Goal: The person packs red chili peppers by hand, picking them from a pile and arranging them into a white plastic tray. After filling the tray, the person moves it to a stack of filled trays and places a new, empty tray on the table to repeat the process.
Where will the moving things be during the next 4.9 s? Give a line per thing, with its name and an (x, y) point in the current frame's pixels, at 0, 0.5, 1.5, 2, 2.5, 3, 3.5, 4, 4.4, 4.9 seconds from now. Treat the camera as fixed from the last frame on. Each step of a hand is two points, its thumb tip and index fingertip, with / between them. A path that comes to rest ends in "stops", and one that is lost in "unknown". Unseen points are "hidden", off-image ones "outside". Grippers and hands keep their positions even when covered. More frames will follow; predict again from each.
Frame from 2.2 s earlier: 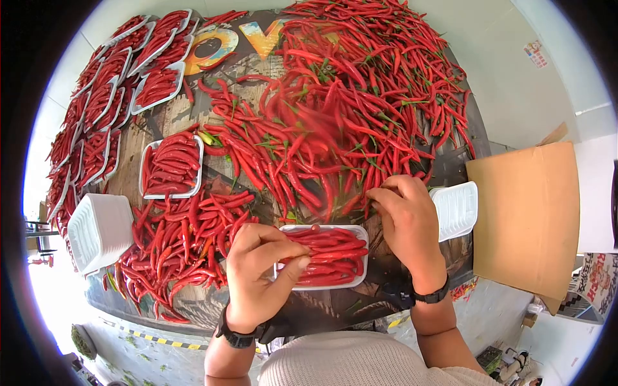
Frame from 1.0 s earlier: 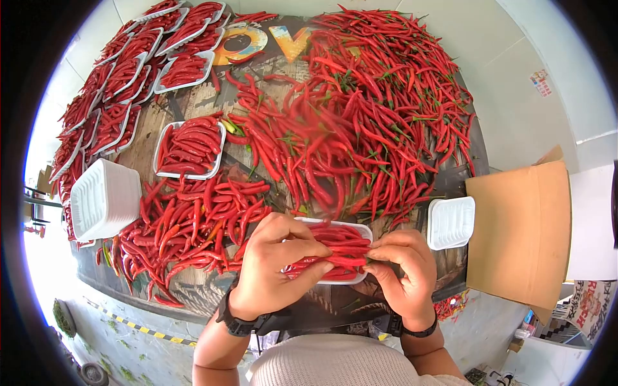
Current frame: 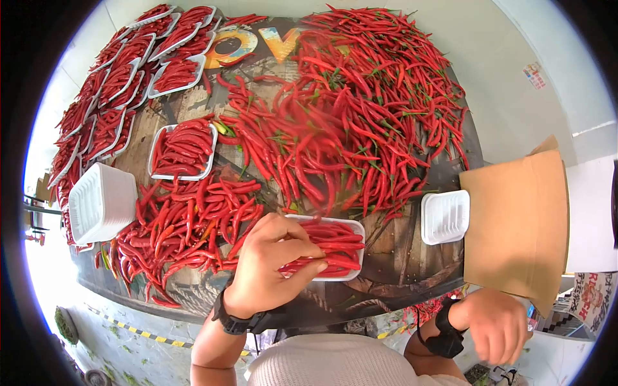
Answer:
red chili pepper: hidden hidden hidden hidden (364, 192) (322, 245) (327, 249) (333, 262) (325, 250) (335, 261)
left hand: (321, 269)/(319, 255) (328, 270)/(327, 258) (316, 261)/(315, 250) (318, 263)/(316, 249) (311, 259)/(309, 246) (317, 262)/(313, 242) (311, 256)/(310, 241) (317, 267)/(316, 252) (307, 255)/(302, 240) (322, 272)/(322, 256)
right hand: (518, 344)/(510, 347) (343, 272)/(349, 255) (347, 260)/(355, 250) (384, 217)/(388, 208) (382, 184)/(371, 173) (355, 248)/(345, 241) (351, 253)/(364, 241) (358, 274)/(367, 262) (391, 290)/(396, 282) (352, 275)/(359, 256)

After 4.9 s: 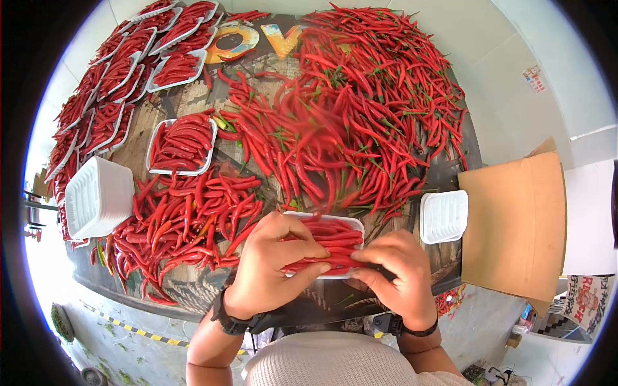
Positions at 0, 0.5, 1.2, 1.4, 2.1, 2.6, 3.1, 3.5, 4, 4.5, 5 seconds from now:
red chili pepper: hidden hidden hidden hidden hidden hidden hidden hidden hidden (330, 261) (324, 249)
left hand: (322, 270)/(322, 254) (314, 269)/(313, 254) (304, 267)/(306, 251) (310, 266)/(312, 251) (311, 268)/(308, 250) (312, 265)/(310, 239) (310, 263)/(305, 238) (311, 264)/(307, 237) (316, 262)/(302, 237) (305, 252)/(304, 240) (305, 252)/(305, 240)
right hand: (352, 273)/(360, 254) (346, 267)/(351, 254) (359, 261)/(368, 251) (357, 261)/(369, 249) (356, 263)/(367, 246) (354, 261)/(364, 228) (354, 260)/(363, 230) (361, 254)/(370, 227) (386, 212)/(380, 200) (367, 263)/(364, 249) (344, 254)/(336, 240)

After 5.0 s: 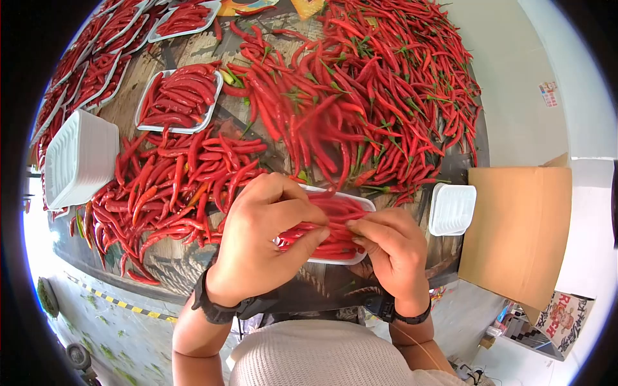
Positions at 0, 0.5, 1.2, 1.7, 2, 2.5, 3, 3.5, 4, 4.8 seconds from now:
red chili pepper: hidden (403, 199) (403, 199) (405, 197) (416, 206) (554, 278) hidden hidden hidden hidden
red chili pepper: hidden hidden hidden hidden hidden hidden hidden (424, 180) (399, 201) (348, 236)
left hand: (315, 234)/(318, 220) (319, 243)/(323, 226) (317, 236)/(321, 221) (318, 234)/(320, 222) (317, 238)/(322, 225) (322, 240)/(323, 226) (318, 238)/(322, 225) (309, 216)/(311, 195) (320, 225)/(316, 198) (338, 248)/(320, 225)
right hand: (356, 239)/(352, 223) (373, 237)/(376, 225) (415, 198)/(418, 188) (412, 188)/(419, 177) (432, 215)/(438, 205) (542, 298)/(548, 294) (530, 232)/(538, 225) (438, 178)/(434, 164) (418, 203)/(422, 188) (371, 243)/(382, 231)

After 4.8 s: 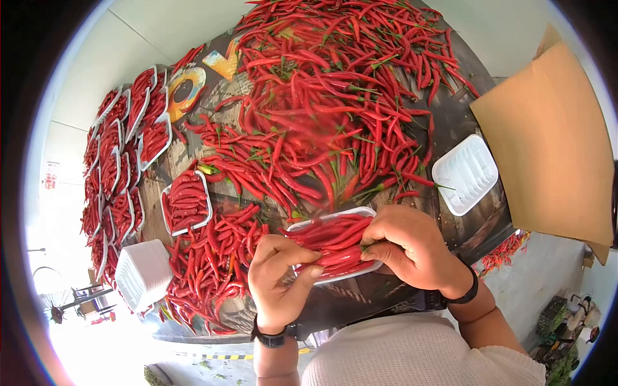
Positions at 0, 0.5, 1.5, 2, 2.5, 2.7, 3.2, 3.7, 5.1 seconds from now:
red chili pepper: (335, 258) (347, 269) (354, 268) (357, 265) hidden hidden hidden hidden hidden
red chili pepper: (417, 179) (417, 179) (417, 179) (417, 179) (418, 179) (417, 179) (391, 228) (345, 271) (337, 260)
left hand: (331, 271)/(312, 256) (330, 276)/(322, 261) (341, 277)/(335, 270) (345, 277)/(337, 267) (330, 273)/(318, 265) (309, 266)/(296, 258) (319, 276)/(298, 259) (334, 284)/(323, 271) (318, 274)/(308, 265)
right hand: (360, 256)/(365, 242) (387, 261)/(387, 254) (380, 268)/(380, 251) (380, 263)/(383, 244) (433, 189)/(435, 175) (432, 189)/(435, 175) (414, 235)/(422, 229) (363, 274)/(373, 261) (578, 340)/(551, 359)

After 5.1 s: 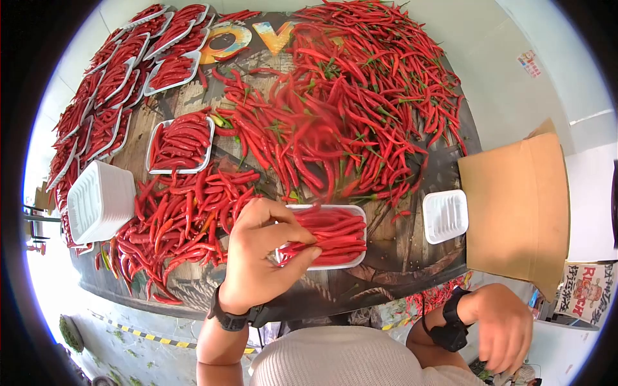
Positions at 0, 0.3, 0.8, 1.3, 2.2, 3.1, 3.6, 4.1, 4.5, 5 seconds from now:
red chili pepper: (333, 243) (336, 249) (333, 224) (334, 222) (326, 216) hidden hidden hidden hidden hidden
red chili pepper: hidden hidden hidden hidden hidden (394, 156) (402, 164) (335, 249) (332, 241) (333, 255)
left hand: (311, 252)/(308, 240) (315, 257)/(314, 245) (306, 239)/(301, 223) (305, 238)/(304, 224) (304, 235)/(305, 222) (298, 231)/(295, 220) (301, 231)/(294, 219) (314, 256)/(315, 232) (317, 252)/(313, 234) (318, 257)/(317, 241)
right hand: (538, 338)/(514, 355) (362, 259)/(372, 239) (364, 222)/(367, 211) (362, 216)/(361, 206) (365, 219)/(350, 203) (381, 178)/(389, 170) (417, 186)/(420, 180) (372, 247)/(370, 240) (361, 244)/(361, 235) (352, 269)/(361, 256)

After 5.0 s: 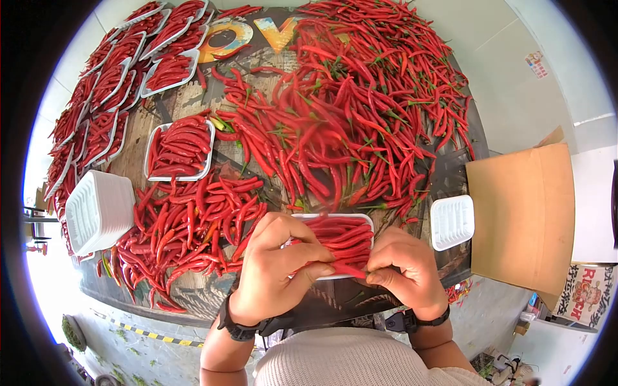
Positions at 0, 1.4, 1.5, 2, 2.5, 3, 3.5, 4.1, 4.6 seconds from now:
red chili pepper: (341, 268) (323, 227) (322, 225) (322, 226) (325, 225) (330, 225) stops
red chili pepper: hidden hidden hidden hidden hidden hidden hidden (398, 180) (400, 206)
left hand: (325, 270)/(325, 255) (298, 236)/(296, 222) (299, 236)/(296, 223) (301, 238)/(299, 221) (301, 234)/(301, 222) (305, 239)/(303, 227) (306, 241)/(305, 229) (305, 241)/(304, 229) (309, 245)/(304, 229)
right hand: (360, 283)/(370, 270) (342, 231)/(346, 222) (342, 230)/(346, 221) (342, 228)/(340, 219) (346, 224)/(346, 214) (395, 191)/(403, 188) (391, 190)/(405, 177) (397, 190)/(410, 186) (406, 212)/(392, 205)

